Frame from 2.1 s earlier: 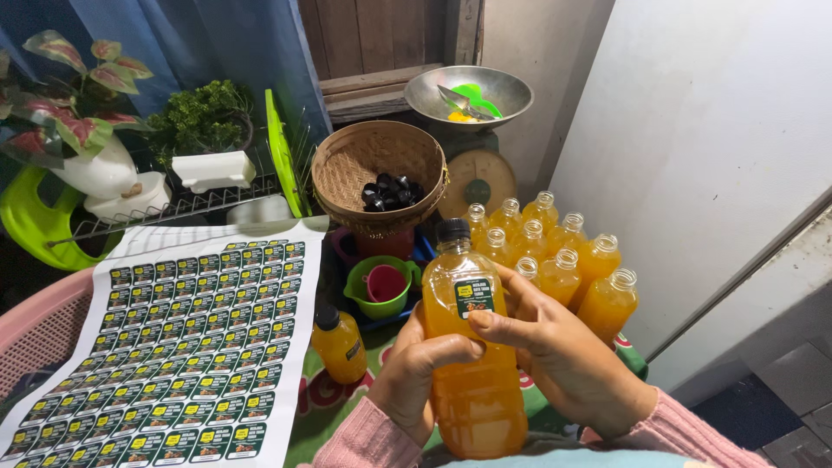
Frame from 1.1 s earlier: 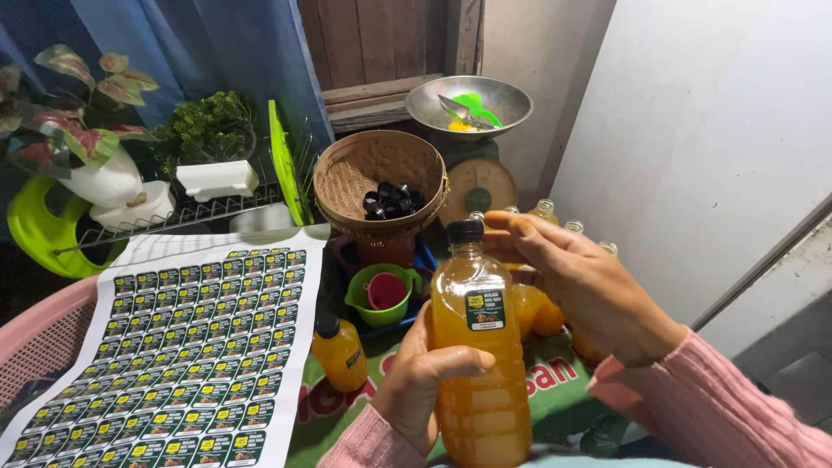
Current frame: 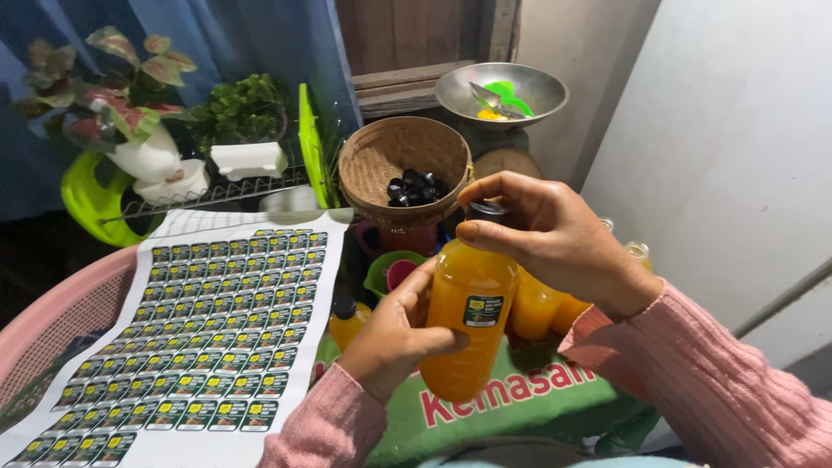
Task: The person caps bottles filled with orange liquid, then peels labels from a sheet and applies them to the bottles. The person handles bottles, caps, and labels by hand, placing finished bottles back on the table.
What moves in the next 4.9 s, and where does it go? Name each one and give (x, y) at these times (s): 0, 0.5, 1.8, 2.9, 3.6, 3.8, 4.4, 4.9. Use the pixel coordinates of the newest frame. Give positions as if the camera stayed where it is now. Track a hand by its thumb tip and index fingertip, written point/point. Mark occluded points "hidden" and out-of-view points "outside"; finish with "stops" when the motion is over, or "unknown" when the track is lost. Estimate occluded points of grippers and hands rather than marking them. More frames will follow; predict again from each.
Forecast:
capped, labeled bottle of orange liquid: (468, 312) (430, 308) (409, 328) (410, 330) (419, 329) stops
capped, labeled bottle of orange liquid: (348, 325) (348, 325) (362, 344) (369, 339) (372, 345) (370, 343) (365, 339) (365, 339)
left hand: (462, 341)/(463, 252) (373, 291)/(373, 256) (362, 312)/(357, 315) (353, 320)/(349, 314) (391, 305)/(381, 288) (417, 304)/(405, 263) (455, 315)/(436, 258) (451, 316)/(431, 262)
right hand: (468, 230)/(455, 206) (417, 265)/(422, 242) (408, 315)/(399, 292) (413, 318)/(402, 291) (452, 309)/(452, 278) (460, 314)/(470, 260) (480, 335)/(503, 268) (475, 338)/(494, 274)

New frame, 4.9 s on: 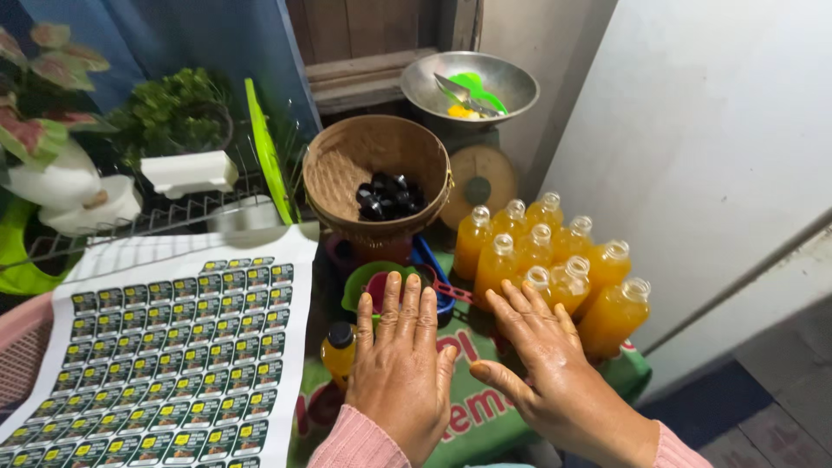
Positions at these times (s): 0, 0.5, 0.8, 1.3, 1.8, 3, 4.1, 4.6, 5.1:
unlabeled bottle of orange liquid: (614, 319) (614, 319) (614, 319) (614, 319) (614, 319) (610, 330) (568, 284) (502, 325) (468, 342)
left hand: (452, 349)/(425, 289) (552, 314)/(521, 260) (591, 291)/(556, 244) (614, 305)/(581, 256) (604, 312)/(571, 264) (630, 327)/(577, 271) (640, 312)/(575, 240) (455, 339)/(423, 283) (452, 373)/(435, 300)
right hand: (480, 371)/(493, 296) (588, 318)/(590, 250) (621, 301)/(612, 235) (635, 311)/(623, 259) (631, 315)/(614, 269) (632, 310)/(622, 288) (605, 248)/(624, 225) (511, 311)/(513, 286) (471, 331)/(476, 302)

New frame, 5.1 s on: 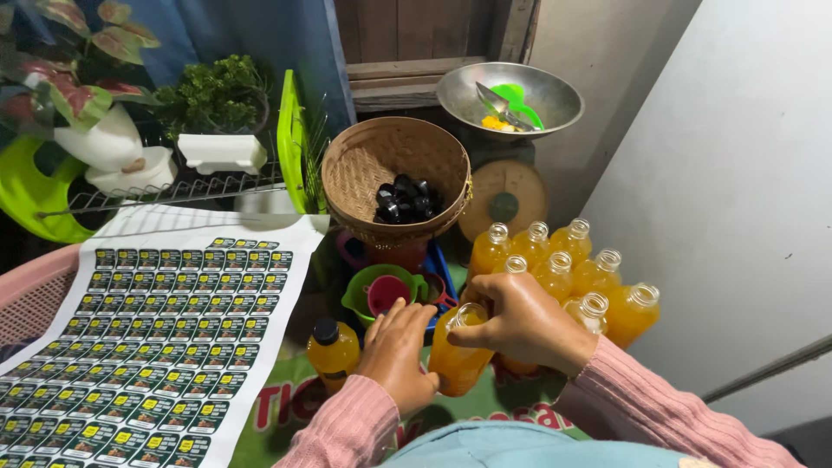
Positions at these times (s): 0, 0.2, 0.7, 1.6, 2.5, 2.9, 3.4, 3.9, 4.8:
unlabeled bottle of orange liquid: (460, 351) (461, 358) (423, 324) (433, 284) (365, 268) (364, 260) (375, 261) (380, 267) (386, 262)
black plastic bottle cap: hidden hidden hidden hidden hidden hidden (409, 179) (441, 188) hidden
left hand: (436, 378)/(432, 303) (448, 389)/(443, 313) (467, 372)/(418, 285) (474, 309)/(432, 267) (400, 293)/(366, 251) (397, 285)/(366, 245) (410, 284)/(379, 246) stops
right hand: (456, 338)/(469, 311) (451, 343)/(462, 313) (411, 296)/(433, 282) (489, 228)/(476, 232) (421, 226)/(420, 222) (418, 228)/(421, 228) (413, 164)/(403, 168) (453, 163)/(421, 180) (395, 234)/(404, 234)

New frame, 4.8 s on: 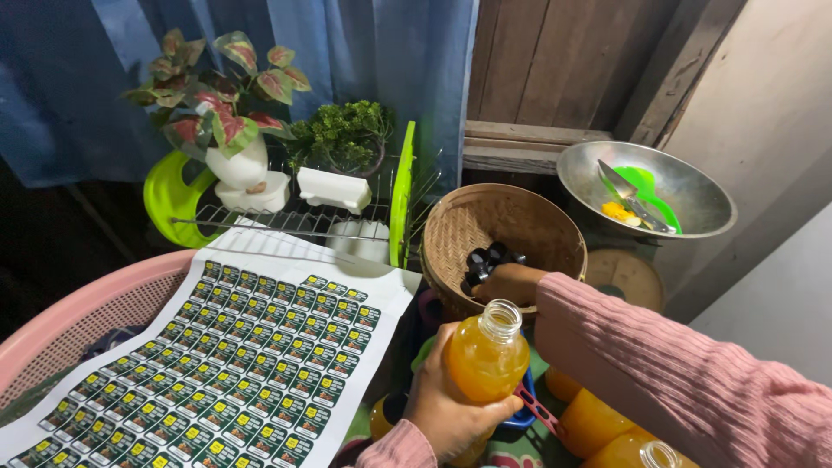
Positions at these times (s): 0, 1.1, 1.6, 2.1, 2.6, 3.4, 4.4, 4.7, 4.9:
unlabeled bottle of orange liquid: (487, 359) (483, 360) (491, 362) (491, 363) (491, 361) (491, 365) outside outside outside
black plastic bottle cap: hidden (548, 287) (511, 315) (512, 314) (512, 311) (511, 319) (576, 438) (548, 458) (545, 464)
left hand: (519, 399)/(483, 334) (519, 399)/(487, 340) (520, 408)/(483, 336) (519, 410)/(483, 335) (520, 406)/(489, 336) (520, 405)/(487, 340) outside/(552, 411) outside/(531, 442) outside/(525, 446)
right hand: (479, 302)/(486, 302) (551, 294)/(530, 265) (522, 342)/(490, 302) (512, 347)/(491, 293) (499, 352)/(500, 292) (510, 349)/(478, 309) (555, 466)/(566, 399) outside/(540, 421) outside/(537, 429)

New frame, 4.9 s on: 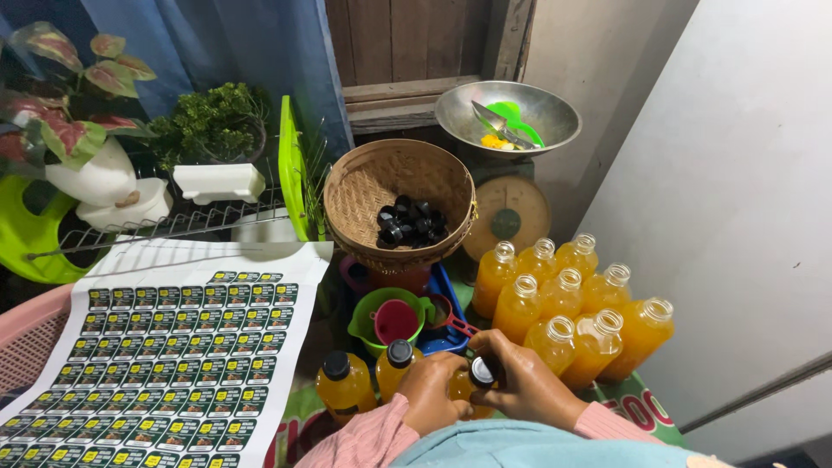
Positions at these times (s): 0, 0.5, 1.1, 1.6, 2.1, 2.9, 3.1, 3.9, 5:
left hand: (470, 410)/(469, 364) (471, 394)/(462, 359) (469, 395)/(466, 364) (462, 394)/(462, 361) (469, 395)/(466, 363) (459, 379)/(458, 355) (454, 378)/(435, 312) (444, 297)/(409, 225) (451, 322)/(417, 256)
right hand: (475, 395)/(473, 345) (473, 390)/(475, 340) (476, 376)/(474, 348) (477, 380)/(466, 354) (469, 378)/(474, 352) (490, 387)/(467, 352) (477, 383)/(472, 345) (483, 384)/(465, 356) (471, 392)/(466, 340)

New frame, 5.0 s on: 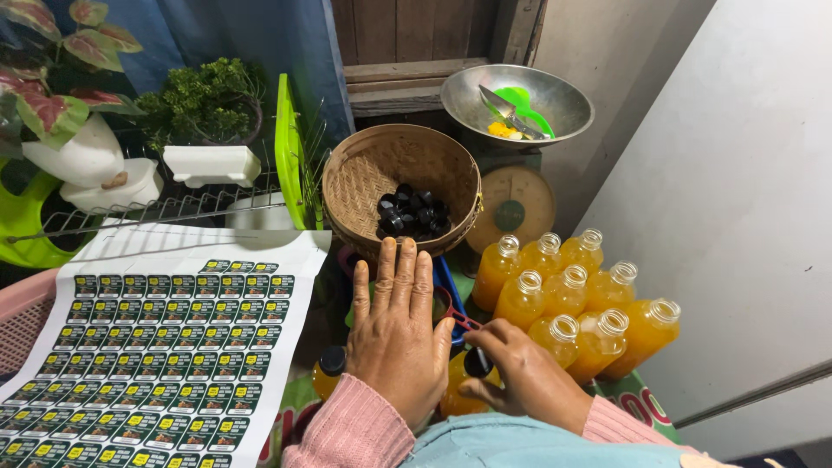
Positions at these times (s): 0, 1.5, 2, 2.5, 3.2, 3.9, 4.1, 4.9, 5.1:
unlabeled bottle of orange liquid: (465, 386) (478, 387) (479, 390) (486, 384) stops
left hand: (452, 319)/(419, 250) (472, 387)/(478, 364) (489, 381)/(483, 342) (481, 378)/(487, 354) (488, 364)/(482, 341) (483, 379)/(478, 357) (480, 378)/(480, 357) (491, 378)/(472, 357) (487, 381)/(475, 353)
right hand: (469, 388)/(465, 336) (518, 353)/(539, 300) (505, 387)/(508, 324) (470, 401)/(472, 354) (475, 404)/(470, 349) (468, 405)/(471, 344) (469, 404)/(472, 347) stops

